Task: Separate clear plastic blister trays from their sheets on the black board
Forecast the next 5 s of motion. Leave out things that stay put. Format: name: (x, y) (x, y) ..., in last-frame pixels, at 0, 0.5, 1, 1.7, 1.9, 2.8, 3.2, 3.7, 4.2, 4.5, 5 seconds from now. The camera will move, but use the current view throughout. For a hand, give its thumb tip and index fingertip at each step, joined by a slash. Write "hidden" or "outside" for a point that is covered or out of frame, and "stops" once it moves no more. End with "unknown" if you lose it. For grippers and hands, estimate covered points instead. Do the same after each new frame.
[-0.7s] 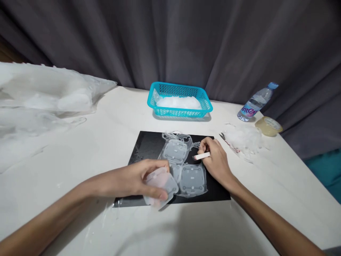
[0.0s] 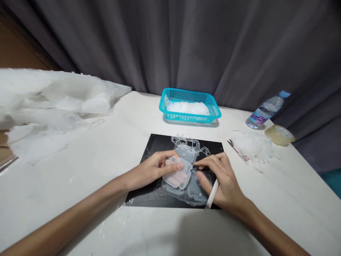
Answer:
clear plastic blister tray: (176, 173) (184, 175) (184, 169) (183, 162) (184, 162) (183, 162) (182, 161) (180, 159) (179, 156) (180, 158) (184, 166)
white-handled craft knife: (213, 193) (208, 188) (209, 180) (213, 190) (216, 190) (217, 188) (217, 187) (215, 188) (214, 192) (211, 195) (206, 196)
left hand: (186, 165)/(180, 171) (187, 164)/(188, 169) (175, 145)/(191, 159) (166, 137)/(188, 150) (164, 136)/(189, 149) (165, 137)/(188, 150) (166, 139)/(186, 152) (168, 143)/(186, 153) (166, 143)/(183, 151) (168, 144)/(185, 152) (172, 150)/(189, 158)
right hand: (200, 173)/(195, 167) (199, 168)/(195, 169) (203, 164)/(201, 167) (202, 180)/(195, 174) (205, 180)/(194, 175) (207, 180)/(196, 176) (206, 179)/(195, 174) (206, 179)/(194, 175) (207, 179)/(195, 176) (206, 178)/(197, 170) (196, 182)/(199, 157)

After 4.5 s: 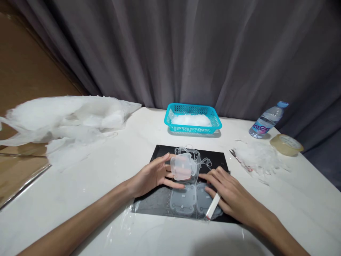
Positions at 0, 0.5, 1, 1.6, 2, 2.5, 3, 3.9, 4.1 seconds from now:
clear plastic blister tray: (182, 167) (185, 175) (184, 171) (172, 109) hidden hidden hidden hidden hidden
white-handled craft knife: (213, 206) (206, 206) (206, 206) (202, 204) (205, 206) (226, 190) (213, 190) (211, 200) (211, 198)
left hand: (171, 154)/(187, 162) (175, 160)/(191, 168) (186, 173)/(190, 165) (175, 118)/(176, 111) (188, 169)/(188, 152) (186, 195)/(190, 166) (187, 198)/(189, 169) stops
right hand: (209, 188)/(199, 180) (198, 191)/(200, 166) (195, 193)/(197, 169) (191, 197)/(192, 182) (193, 198)/(193, 184) (209, 180)/(201, 187) (191, 188)/(191, 189) (192, 191)/(188, 192) (192, 190)/(189, 192)

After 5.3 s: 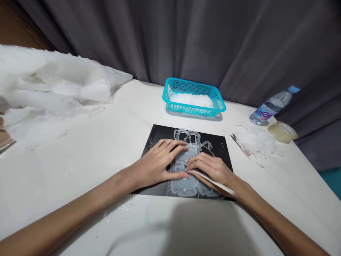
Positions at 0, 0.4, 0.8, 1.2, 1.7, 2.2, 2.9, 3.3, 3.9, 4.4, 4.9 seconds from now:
clear plastic blister tray: (187, 154) (187, 154) (187, 154) (187, 154) (187, 154) (187, 154) (203, 135) (185, 145) (174, 142) (135, 196) (164, 161)
white-handled craft knife: (212, 182) (213, 186) (215, 188) (215, 186) (213, 182) (217, 188) (233, 139) (223, 142) (197, 165) (204, 144) (206, 154)
clear plastic sheet frame: (192, 138) (192, 138) (192, 138) (192, 138) (192, 138) (192, 138) (193, 146) (190, 141) (186, 140) (187, 149) (184, 151)
left hand: (188, 178)/(189, 151) (188, 178)/(189, 150) (188, 178)/(189, 151) (189, 178)/(189, 151) (189, 178)/(190, 151) (189, 178)/(190, 151) (189, 177)/(189, 138) (189, 155)/(188, 138) (185, 145)/(182, 144) (155, 204)/(156, 189) (176, 165)/(170, 162)
right hand: (191, 172)/(188, 172) (194, 172)/(189, 173) (195, 173)/(191, 173) (193, 174)/(191, 175) (193, 173)/(191, 173) (197, 172)/(194, 174) (214, 130)/(208, 131) (198, 144)/(189, 142) (187, 149)/(189, 152) (199, 143)/(198, 146) (194, 144)/(196, 141)

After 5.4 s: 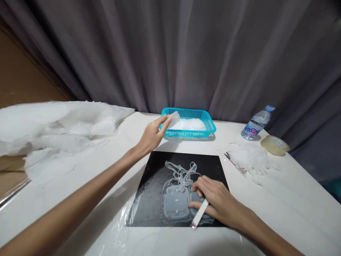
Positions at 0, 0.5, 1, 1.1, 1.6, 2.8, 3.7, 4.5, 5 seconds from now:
clear plastic blister tray: (201, 206) (201, 206) (194, 185) (195, 185) (195, 185) (195, 185) (195, 185) (198, 174) (186, 167)
clear plastic blister tray: (176, 203) (176, 203) (173, 183) (173, 183) (172, 182) (172, 182) (172, 182) (186, 185) (186, 182)
white-handled craft knife: (200, 213) (231, 202) (229, 197) (229, 196) (226, 203) (227, 209) (224, 221) (232, 180) (214, 185)
clear plastic sheet frame: (182, 173) (191, 169) (184, 163) (184, 161) (182, 162) (182, 162) (182, 162) (180, 160) (179, 158)
left hand: (175, 123)/(176, 123) (188, 202)/(191, 175) (180, 175)/(178, 160) (186, 184)/(185, 174) (196, 200)/(196, 186) (196, 214)/(199, 203) (197, 220)/(198, 202) (192, 174)/(191, 173) (191, 175)/(183, 173)
right hand: (190, 206)/(195, 196) (217, 178)/(210, 181) (204, 189)/(203, 191) (203, 191)/(203, 193) (201, 200)/(201, 204) (202, 204)/(198, 203) (202, 205)/(193, 199) (207, 172)/(201, 168) (218, 170)/(209, 165)

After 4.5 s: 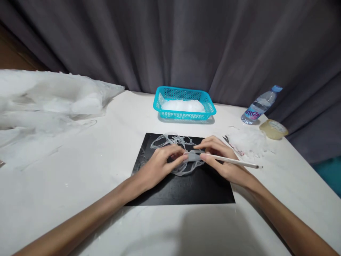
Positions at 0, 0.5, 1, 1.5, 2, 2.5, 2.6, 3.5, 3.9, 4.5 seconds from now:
clear plastic blister tray: (193, 156) (180, 149) (181, 156) (185, 158) (188, 160) (190, 157) (182, 161) (177, 156) (176, 158) (165, 172)
clear plastic blister tray: (180, 166) (180, 164) (182, 165) (185, 166) (187, 167) stops
white-handled craft knife: (230, 161) (209, 166) stops
left hand: (187, 156)/(186, 155) (186, 157)/(178, 155) (189, 162)/(185, 156) (187, 157)/(186, 166) (184, 168)/(192, 158) (183, 168)/(189, 159) (178, 161)/(179, 165) (187, 151)/(182, 153) (190, 161)/(181, 157) (178, 178)/(175, 174)
right hand: (203, 154)/(197, 149) (214, 152)/(205, 148) (188, 166)/(190, 158) (198, 160)/(200, 163) (190, 164)/(195, 168) (207, 153)/(207, 158) (212, 149)/(213, 154) (191, 159)/(187, 150) (191, 162)/(190, 162) (195, 157)/(195, 160)

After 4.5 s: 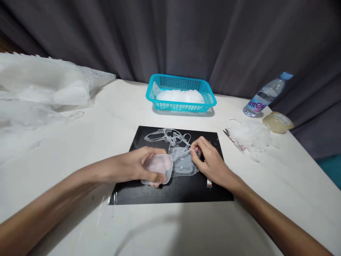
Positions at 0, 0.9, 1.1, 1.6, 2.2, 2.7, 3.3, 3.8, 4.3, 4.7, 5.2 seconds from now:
clear plastic blister tray: (157, 169) (164, 174) (161, 166) (160, 173) (173, 169) hidden hidden hidden hidden hidden hidden
clear plastic blister tray: (184, 163) (184, 163) (184, 163) (184, 163) (184, 163) (180, 170) (175, 156) stops
white-handled craft knife: (209, 181) (209, 181) (209, 181) (209, 181) (209, 181) (209, 181) (223, 180) (227, 173) (209, 178) (205, 177) (201, 181)
clear plastic sheet frame: (173, 139) (169, 139) (170, 140) (176, 143) (176, 143) (181, 145) (182, 143) (176, 141) stops
left hand: (170, 176)/(168, 172) (180, 163)/(175, 171) (169, 152)/(163, 160) (171, 160)/(169, 171) (170, 167)/(179, 169) (175, 177)/(183, 157) (176, 166)/(175, 156) (172, 182)/(178, 174) (164, 186)/(178, 172) stops
right hand: (191, 152)/(191, 156) (179, 166)/(178, 170) (188, 163)/(189, 171) (195, 154)/(192, 147) (185, 170)/(181, 169) (244, 124)/(244, 122) (215, 157)/(206, 142) (206, 161)/(210, 154) (190, 165)/(182, 163) (182, 172)/(179, 170) (182, 176)/(177, 175)

